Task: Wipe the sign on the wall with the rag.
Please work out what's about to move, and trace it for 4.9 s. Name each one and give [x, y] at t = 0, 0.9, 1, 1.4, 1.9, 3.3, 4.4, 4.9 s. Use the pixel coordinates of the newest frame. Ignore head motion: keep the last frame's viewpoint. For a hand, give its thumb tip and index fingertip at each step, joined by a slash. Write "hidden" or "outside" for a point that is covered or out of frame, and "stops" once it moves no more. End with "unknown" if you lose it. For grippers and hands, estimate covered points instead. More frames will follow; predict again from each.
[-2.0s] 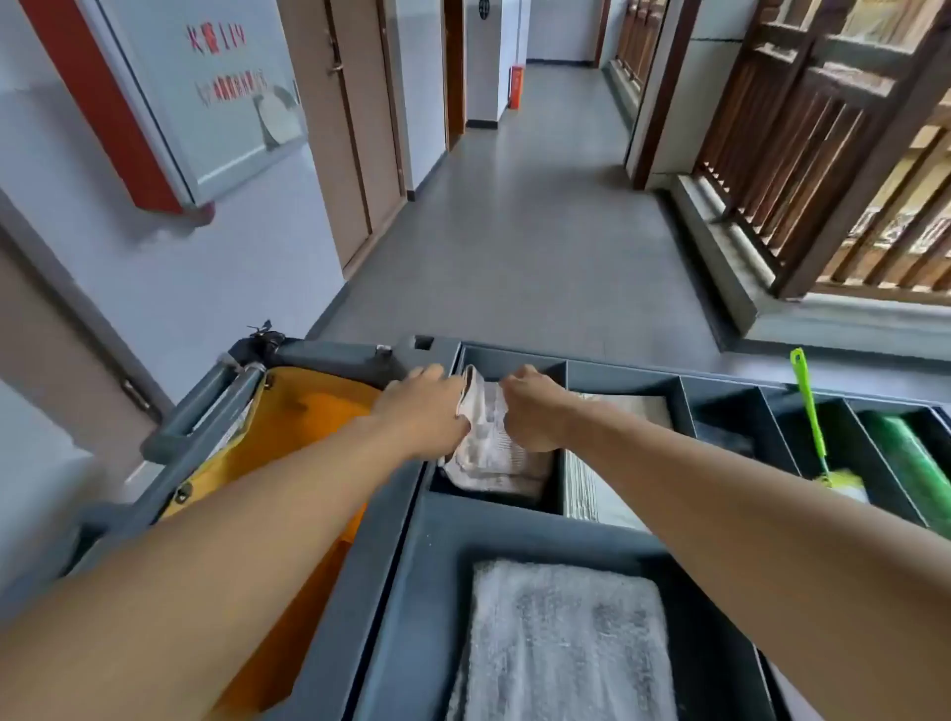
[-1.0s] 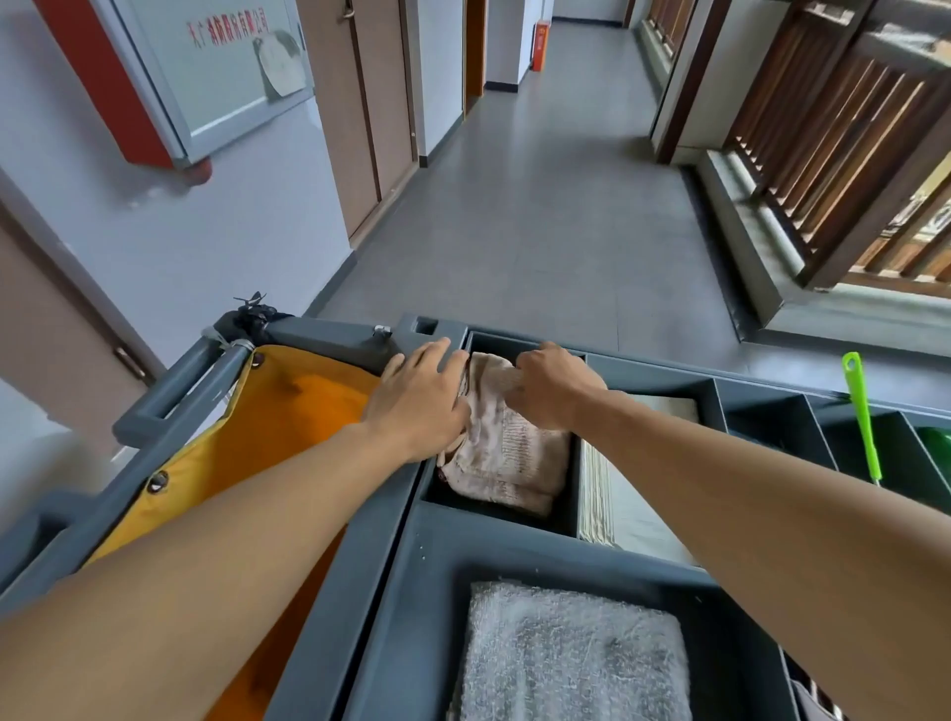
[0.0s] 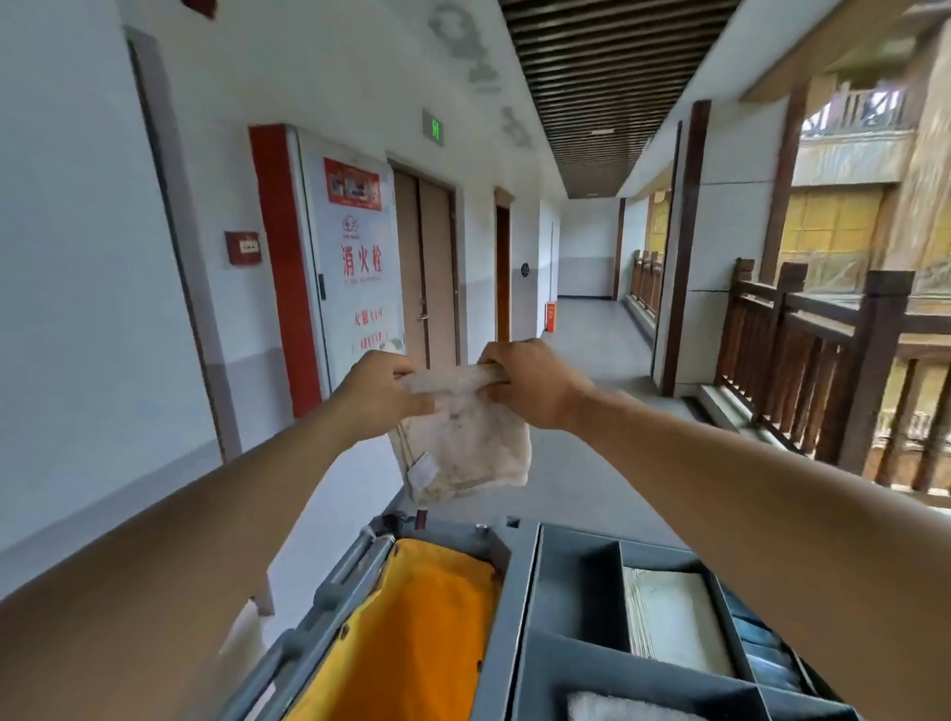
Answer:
right hand: [490, 383]/[481, 378] outside unknown

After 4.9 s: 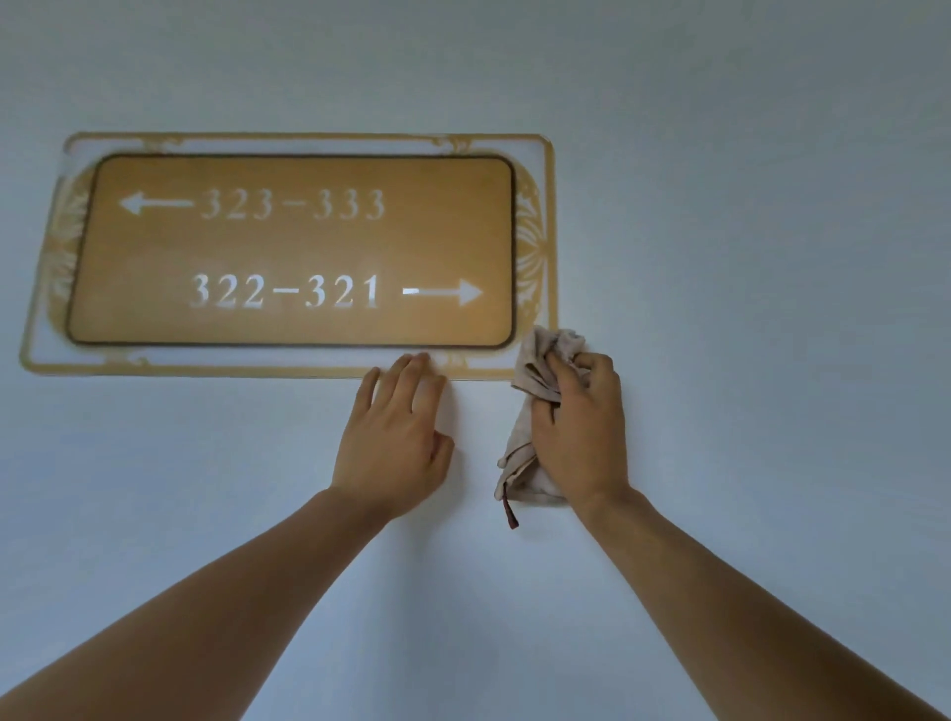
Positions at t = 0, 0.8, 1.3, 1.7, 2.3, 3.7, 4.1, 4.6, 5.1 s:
beige cleaning rag: [541, 413] [488, 431] [355, 440] [170, 435] outside [33, 224] [44, 151] [67, 160] [208, 162]
left hand: [427, 435]/[430, 384] [317, 439]/[312, 391] [272, 451]/[271, 406] [83, 442]/[88, 400] outside outside/[2, 183] [19, 170]/[24, 148] [27, 179]/[42, 173] [117, 196]/[129, 170]
right hand: [541, 393]/[546, 354] [476, 420]/[501, 390] [346, 433]/[351, 392] [168, 409]/[158, 370] outside [25, 185]/[22, 165] [41, 115]/[28, 114] [38, 119]/[45, 104] [156, 113]/[191, 106]

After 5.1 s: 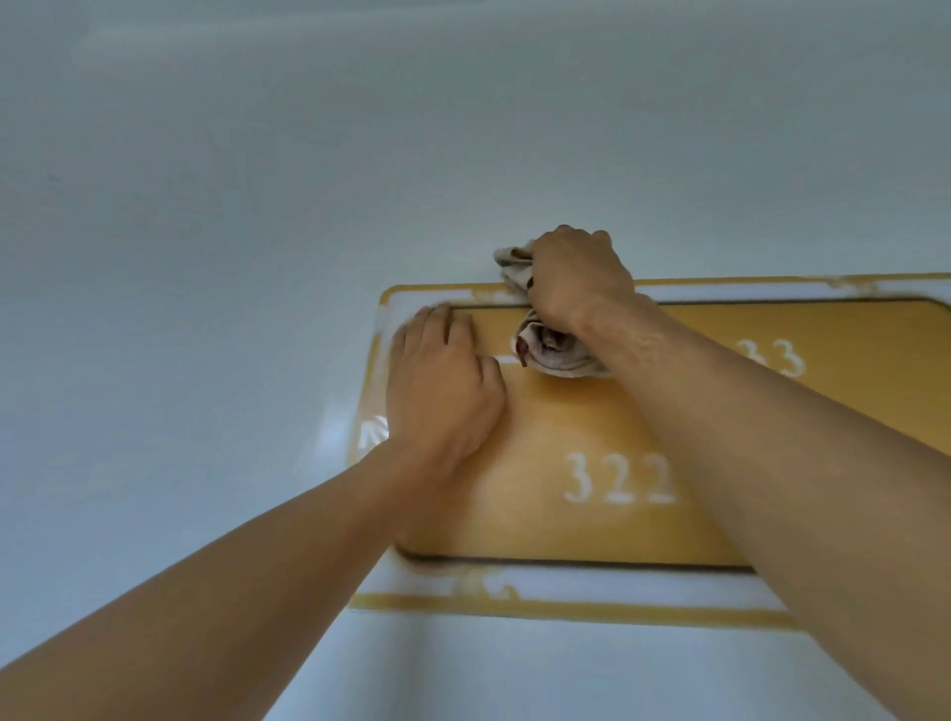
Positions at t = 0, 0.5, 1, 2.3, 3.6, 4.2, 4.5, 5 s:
beige cleaning rag: [545, 315] [786, 314] [927, 314] outside outside outside outside outside
left hand: [479, 357]/[463, 326] [788, 379]/[736, 345] [919, 404]/[847, 349] outside outside outside outside outside
right hand: [513, 265]/[534, 258] [755, 258]/[762, 259] [922, 267]/[897, 249] outside outside outside outside outside

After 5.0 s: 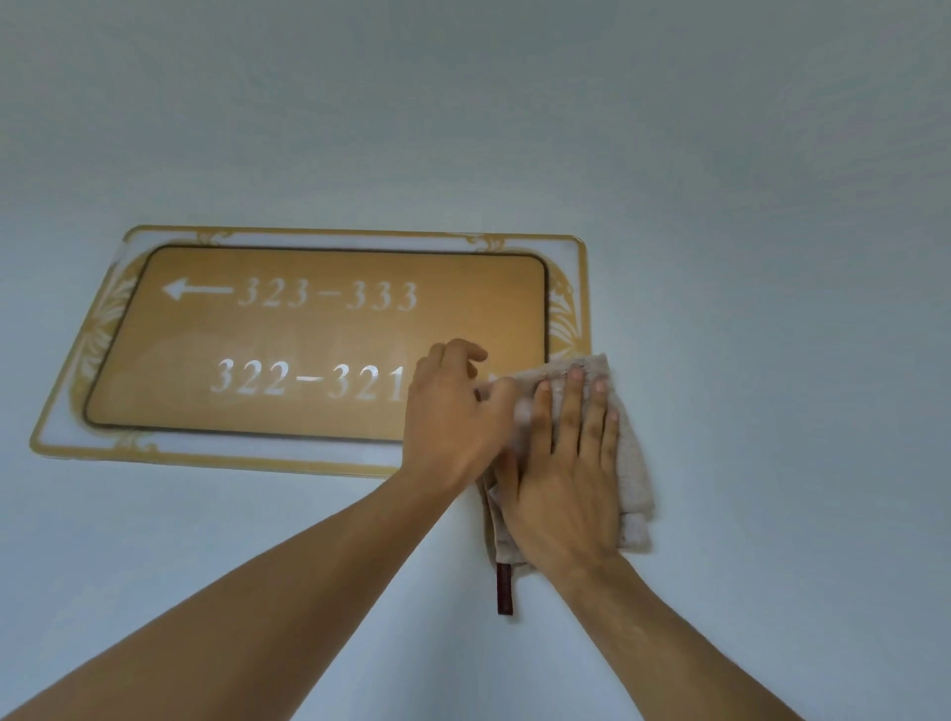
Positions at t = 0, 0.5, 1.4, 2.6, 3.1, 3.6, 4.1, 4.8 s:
beige cleaning rag: [565, 455] [562, 440] [557, 266] [554, 429] [541, 450] [510, 349] [493, 264] [487, 280]
left hand: [495, 381]/[486, 355] [587, 449]/[611, 393] [553, 251]/[541, 230] [443, 429]/[431, 376] [416, 424]/[412, 380] [410, 318]/[402, 295] [407, 274]/[398, 248] [370, 328]/[387, 281]

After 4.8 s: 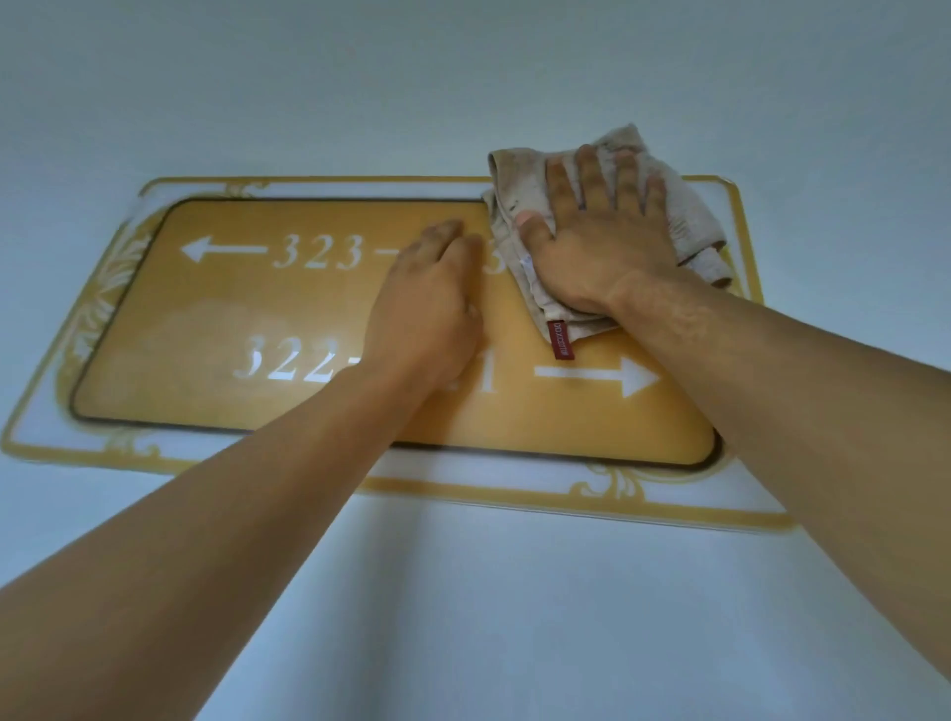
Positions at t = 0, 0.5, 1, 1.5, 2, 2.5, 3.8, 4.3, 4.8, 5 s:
beige cleaning rag: [602, 235] [582, 309] [557, 421] [536, 462] [501, 343] [488, 242] [437, 383] [405, 461] [398, 385] [393, 343]
left hand: [450, 293]/[469, 236] [443, 338]/[446, 280] [394, 446]/[405, 374] [373, 456]/[377, 414] [329, 375]/[329, 328] [341, 321]/[337, 284] [286, 419]/[291, 356] [230, 440]/[244, 394] [237, 446]/[241, 397] [216, 432]/[229, 386]
right hand: [530, 211]/[559, 155] [503, 283]/[535, 216] [472, 397]/[511, 313] [449, 432]/[487, 346] [416, 320]/[449, 246] [408, 220]/[438, 162] [348, 362]/[388, 285] [321, 438]/[364, 352] [315, 365]/[341, 289] [313, 324]/[345, 253]

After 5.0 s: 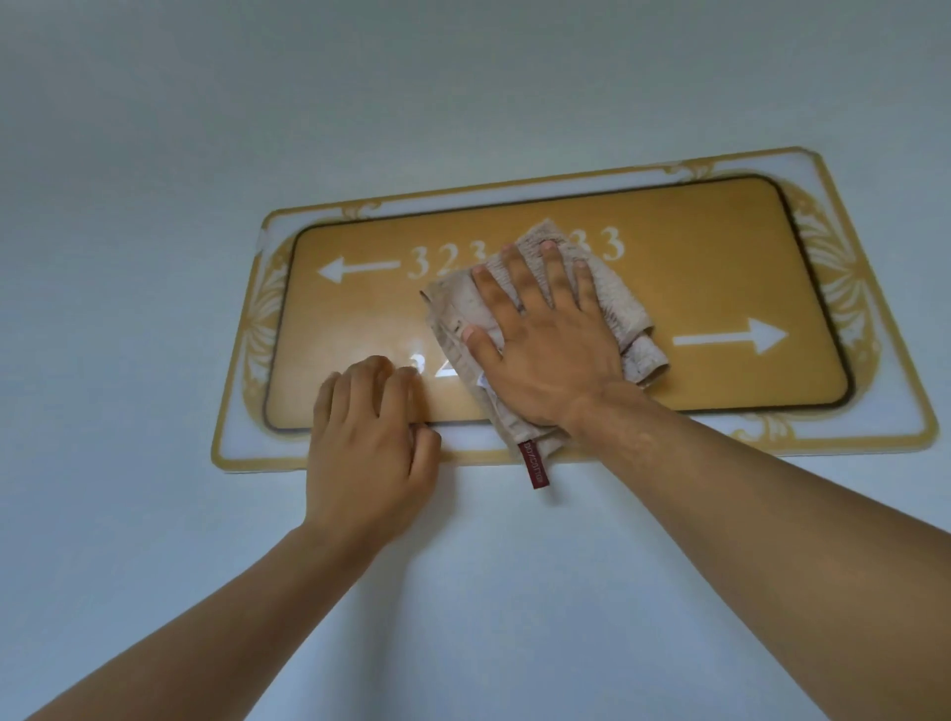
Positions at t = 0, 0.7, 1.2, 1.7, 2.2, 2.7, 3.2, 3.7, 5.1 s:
beige cleaning rag: [541, 333] [489, 221] [481, 233] [471, 340] [469, 445] [455, 422] [407, 291] [384, 225] [338, 448]
left hand: [410, 427]/[404, 388] [393, 365]/[383, 329] [391, 368]/[380, 333] [364, 420]/[354, 389] [319, 456]/[296, 414] [323, 452]/[306, 416] [264, 377]/[254, 344] [263, 375]/[271, 344] [201, 466]/[200, 421]
right hand: [474, 325]/[484, 259] [429, 205]/[454, 160] [418, 222]/[446, 174] [405, 333]/[428, 268] [396, 445]/[415, 368] [381, 427]/[390, 354] [338, 286]/[356, 228] [321, 210]/[349, 167] [273, 445]/[296, 371]

